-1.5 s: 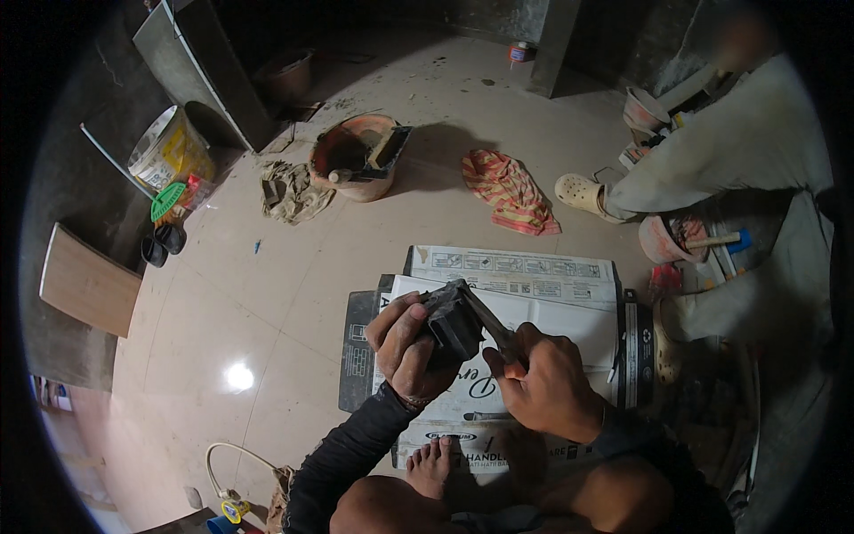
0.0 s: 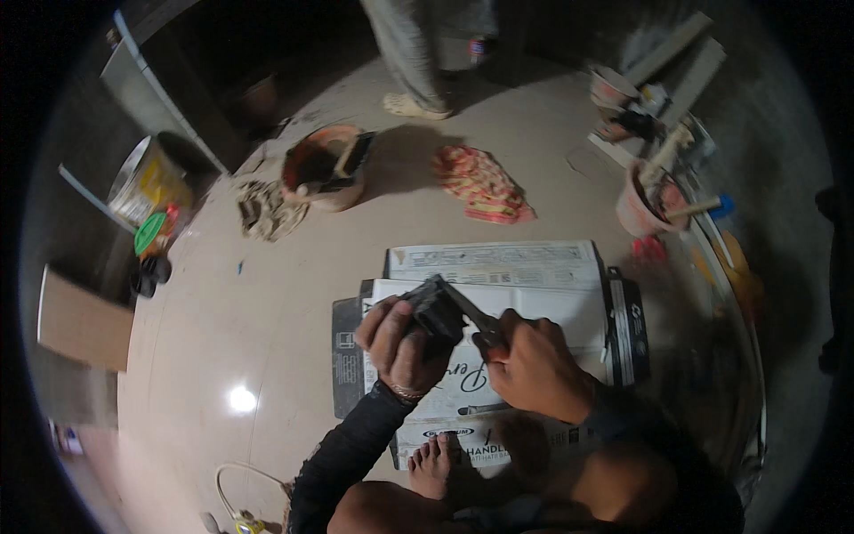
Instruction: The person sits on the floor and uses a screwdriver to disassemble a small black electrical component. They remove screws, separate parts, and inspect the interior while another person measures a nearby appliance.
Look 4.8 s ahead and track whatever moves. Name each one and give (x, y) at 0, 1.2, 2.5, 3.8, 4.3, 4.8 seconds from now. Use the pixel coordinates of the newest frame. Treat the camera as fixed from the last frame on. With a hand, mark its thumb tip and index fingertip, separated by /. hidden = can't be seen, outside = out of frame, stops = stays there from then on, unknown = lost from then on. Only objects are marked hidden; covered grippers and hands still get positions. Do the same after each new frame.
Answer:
black plastic electrical box: (434, 315) (499, 377) (528, 412) stops
metal pliers with red handles: (480, 320) (647, 204) hidden hidden hidden hidden
orange utility knife: hidden hidden (569, 278) (471, 314) (465, 321) (482, 330)
left hand: (440, 310)/(415, 326) (502, 398)/(498, 359) (533, 423)/(532, 378) (479, 317)/(486, 323) (468, 323)/(482, 352) (487, 332)/(497, 351)
right hand: (488, 353)/(503, 344) (651, 211)/(656, 208) (590, 297)/(561, 294) (500, 341)/(499, 334) (495, 352)/(484, 339) (511, 362)/(498, 348)

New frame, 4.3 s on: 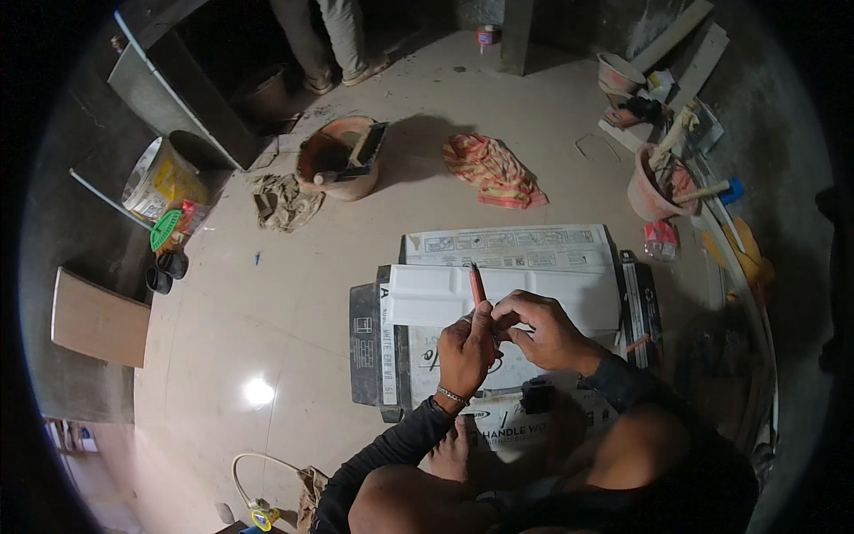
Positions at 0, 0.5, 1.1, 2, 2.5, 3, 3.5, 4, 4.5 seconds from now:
orange utility knife: (480, 302) (497, 311) (521, 355) (536, 340) (546, 330) (542, 330) (544, 339) (541, 353) (545, 352)
left hand: (483, 302)/(498, 332) (502, 311)/(512, 331) (532, 358)/(528, 366) (545, 352)/(539, 347) (557, 356)/(548, 331) (551, 350)/(548, 330) (550, 360)/(558, 353) (542, 368)/(550, 368) (547, 370)/(554, 367)
right hand: (510, 332)/(499, 318) (525, 342)/(513, 328) (547, 372)/(534, 367) (550, 340)/(541, 346) (556, 331)/(558, 338) (554, 337)/(559, 335) (550, 350)/(555, 339) (549, 363)/(551, 350) (553, 356)/(557, 349)

